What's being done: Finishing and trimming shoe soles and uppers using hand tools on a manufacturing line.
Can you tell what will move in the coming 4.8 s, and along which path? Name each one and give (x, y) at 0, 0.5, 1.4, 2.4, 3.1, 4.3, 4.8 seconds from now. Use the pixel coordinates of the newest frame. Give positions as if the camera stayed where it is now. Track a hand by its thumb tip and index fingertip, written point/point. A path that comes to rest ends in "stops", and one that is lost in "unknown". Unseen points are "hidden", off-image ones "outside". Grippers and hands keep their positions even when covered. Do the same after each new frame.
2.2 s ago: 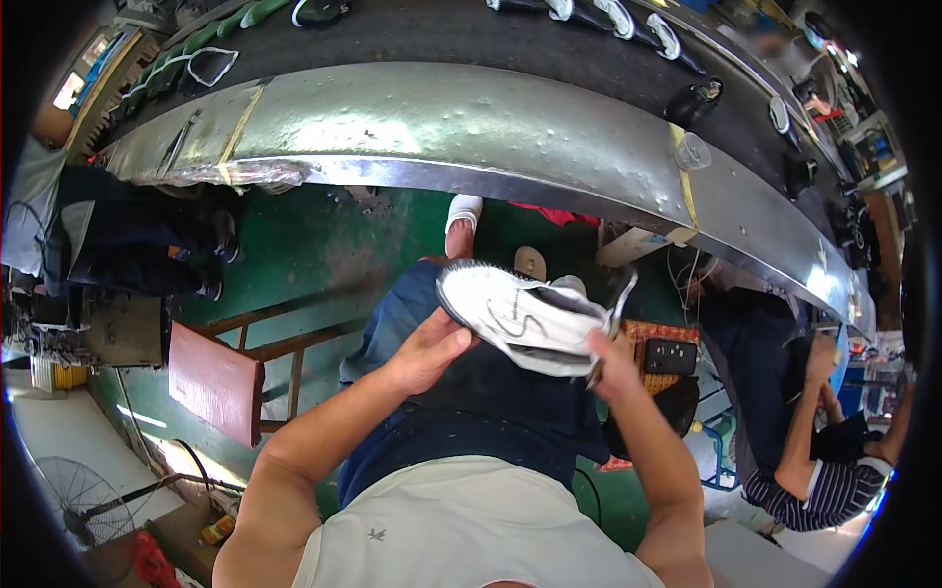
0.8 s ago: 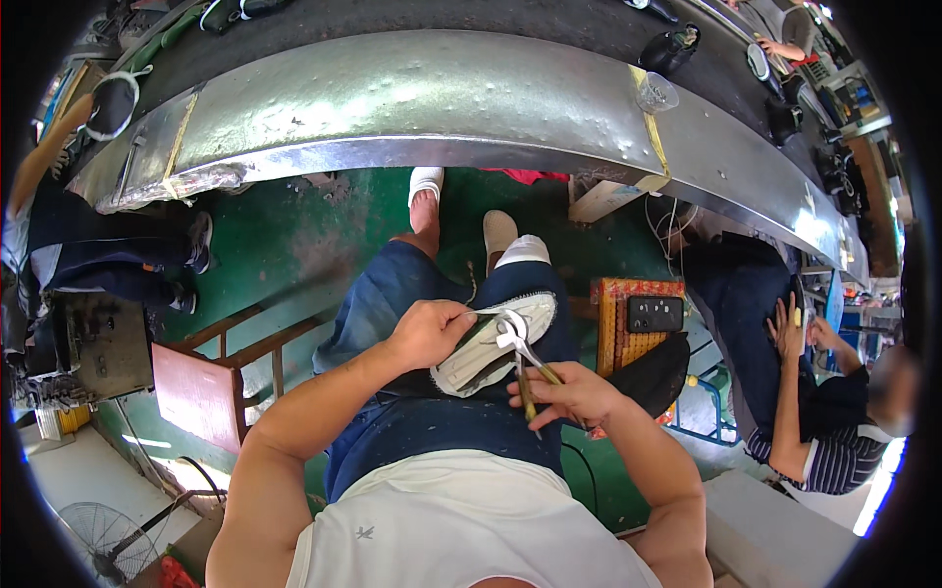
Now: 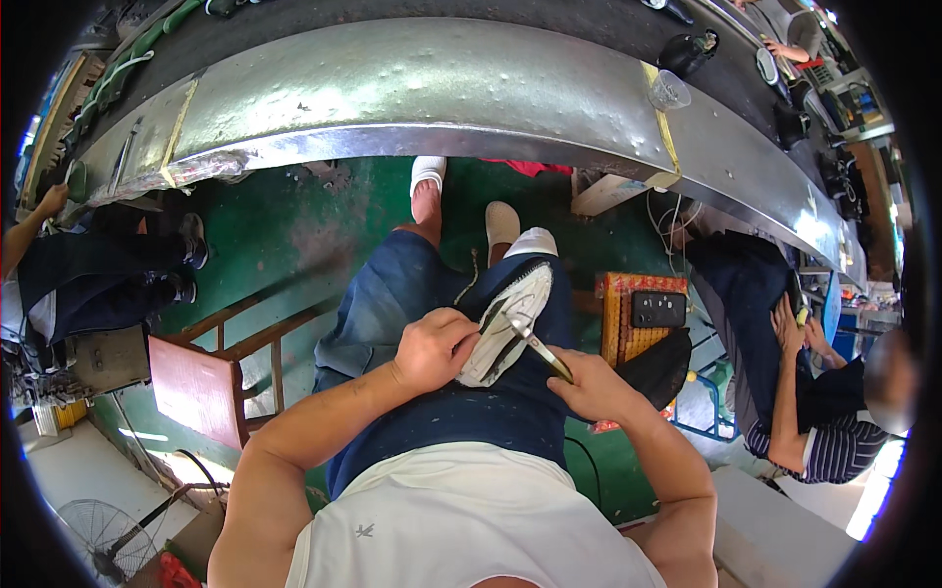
black ankle boot with white insole: (506, 323) (515, 325) (506, 309) (502, 299) (497, 301) (501, 300) (517, 300)
metal lasting pliers: (539, 347) (535, 343) (535, 339) (537, 259) (516, 276) (528, 330) (578, 337)
left hand: (473, 338)/(474, 330) (483, 351)/(485, 346) (499, 339)/(484, 275) (496, 308)/(505, 271) (492, 311)/(461, 264) (496, 320)/(471, 269) (404, 249)/(507, 269)
right hand: (551, 383)/(548, 353) (546, 378)/(563, 375) (554, 354)/(551, 332) (541, 275)/(535, 292) (522, 290)/(527, 310) (537, 352)/(542, 363) (574, 283)/(546, 285)

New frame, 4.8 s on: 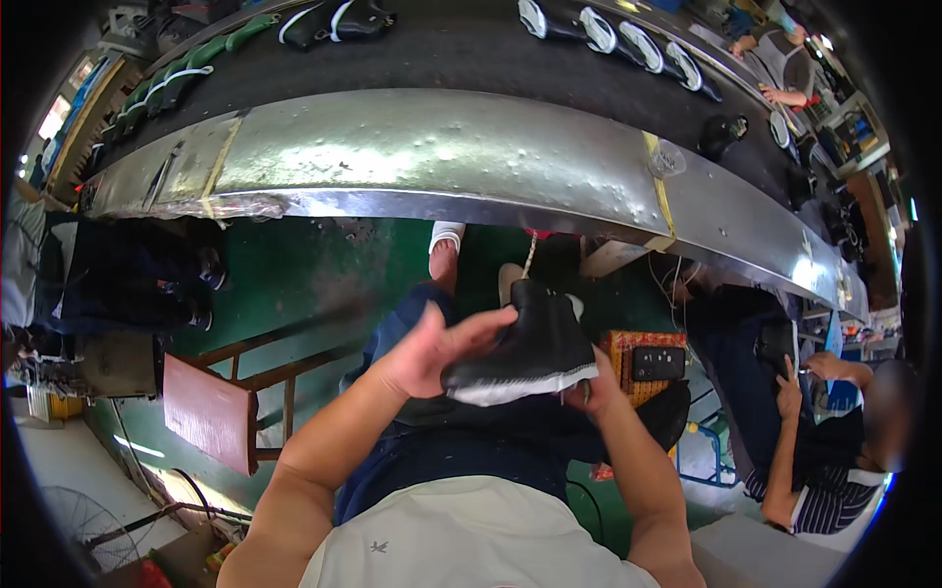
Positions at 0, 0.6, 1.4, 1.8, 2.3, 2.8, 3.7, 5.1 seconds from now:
black ankle boot with white insole: (524, 350) (494, 364) (493, 369) (496, 356) (500, 352) (507, 341) (496, 350) (451, 354)
metal lasting pliers: (580, 385) (533, 384) (510, 376) (504, 392) (520, 357) (542, 359) (527, 343) (486, 304)
left hand: (429, 300)/(516, 322) (497, 405)/(466, 358) (480, 393)/(472, 367) (459, 350)/(466, 354) (480, 360)/(468, 335) (497, 377)/(509, 343) (485, 381)/(455, 344) (424, 367)/(416, 294)
right hand: (577, 336)/(551, 338) (547, 415)/(545, 404) (533, 400)/(550, 390) (508, 412)/(520, 403) (539, 377)/(542, 355) (551, 376)/(557, 367) (538, 363)/(547, 373) (474, 318)/(451, 332)

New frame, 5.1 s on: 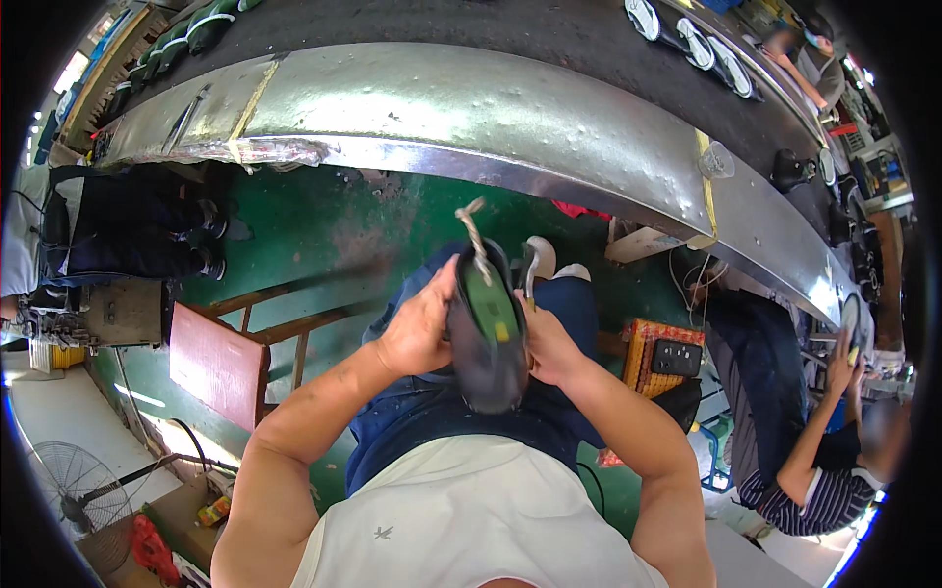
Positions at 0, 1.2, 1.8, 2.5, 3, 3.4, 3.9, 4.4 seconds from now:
black ankle boot with white insole: (487, 329) (579, 52) (597, 30) stops
metal lasting pliers: (528, 282) (653, 154) (651, 155) (647, 161) (644, 149) (645, 137) (646, 154) (631, 158)
black ankle boot with white insole: hidden outside outside outside (498, 45) (455, 92) (436, 93) (447, 86)
left hand: (457, 340)/(462, 264) (573, 49)/(572, 50) outside outside (488, 89)/(485, 83) (401, 145)/(437, 36) (366, 51)/(441, 26) (462, 51)/(411, 43)
right hand: (515, 295)/(488, 307) (654, 175)/(675, 161) (655, 175)/(674, 163) (654, 179)/(673, 166) (650, 171)/(668, 160) (649, 159)/(669, 151) (645, 179)/(669, 173) (626, 193)/(631, 192)

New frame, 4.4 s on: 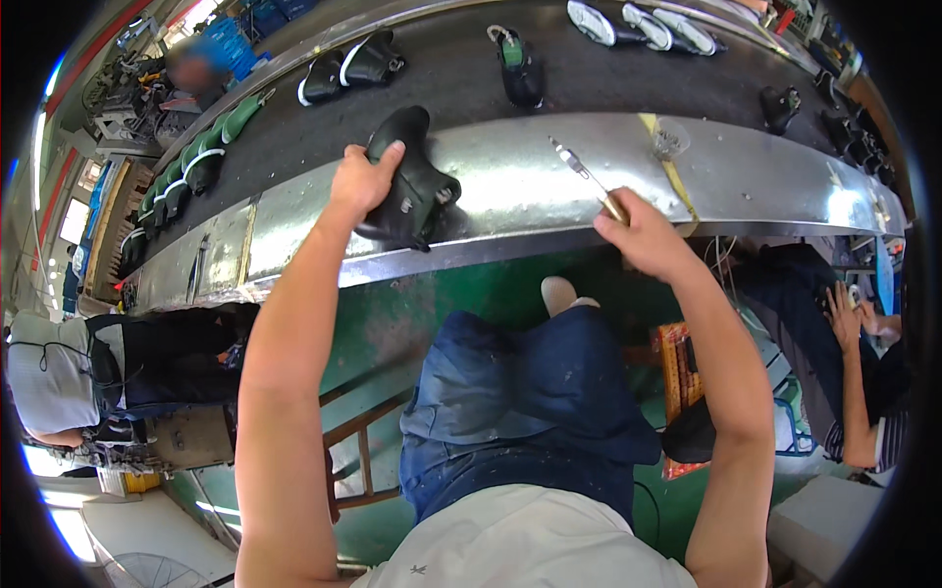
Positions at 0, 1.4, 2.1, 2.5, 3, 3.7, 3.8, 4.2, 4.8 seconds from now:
metal lasting pliers: (592, 182) (451, 259) (486, 263) (530, 292) (534, 357) (518, 372) (520, 366) (525, 350) (526, 387)
black ankle boot with white insole: (406, 179) (390, 177) (416, 182) (402, 178) (501, 362) (450, 392) (460, 396) (485, 403) (484, 403)
left hand: (400, 146)/(357, 152) (376, 143)/(365, 167) (403, 145)/(369, 157) (391, 145)/(372, 167) (486, 402)/(484, 347) (438, 366)/(426, 326) (474, 393)/(451, 340) (498, 394)/(489, 344) (480, 369)/(477, 337)
right hand: (598, 221)/(607, 214) (450, 291)/(446, 301) (491, 282)/(475, 292) (524, 320)/(521, 323) (581, 301)/(505, 337) (514, 429)/(509, 390) (512, 427)/(516, 384) (524, 389)/(529, 377) (534, 410)/(526, 408)

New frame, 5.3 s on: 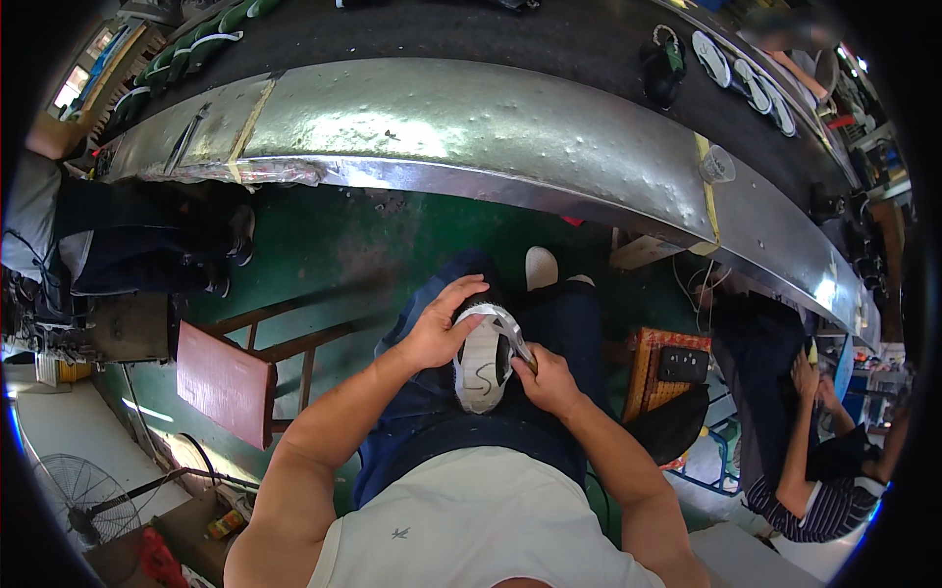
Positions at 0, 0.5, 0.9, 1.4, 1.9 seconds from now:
metal lasting pliers: (514, 338) (532, 347) (551, 328) (566, 352) (555, 382)
black ankle boot with white insole: (483, 354) (484, 356) (491, 352) (508, 353) (532, 355)
left hand: (475, 320)/(484, 288) (481, 319)/(484, 287) (472, 347)/(460, 311) (485, 371)/(506, 320) (520, 386)/(500, 332)
right hand: (513, 362)/(519, 352) (535, 380)/(536, 379) (519, 365)/(541, 352) (552, 385)/(556, 373) (577, 414)/(577, 380)

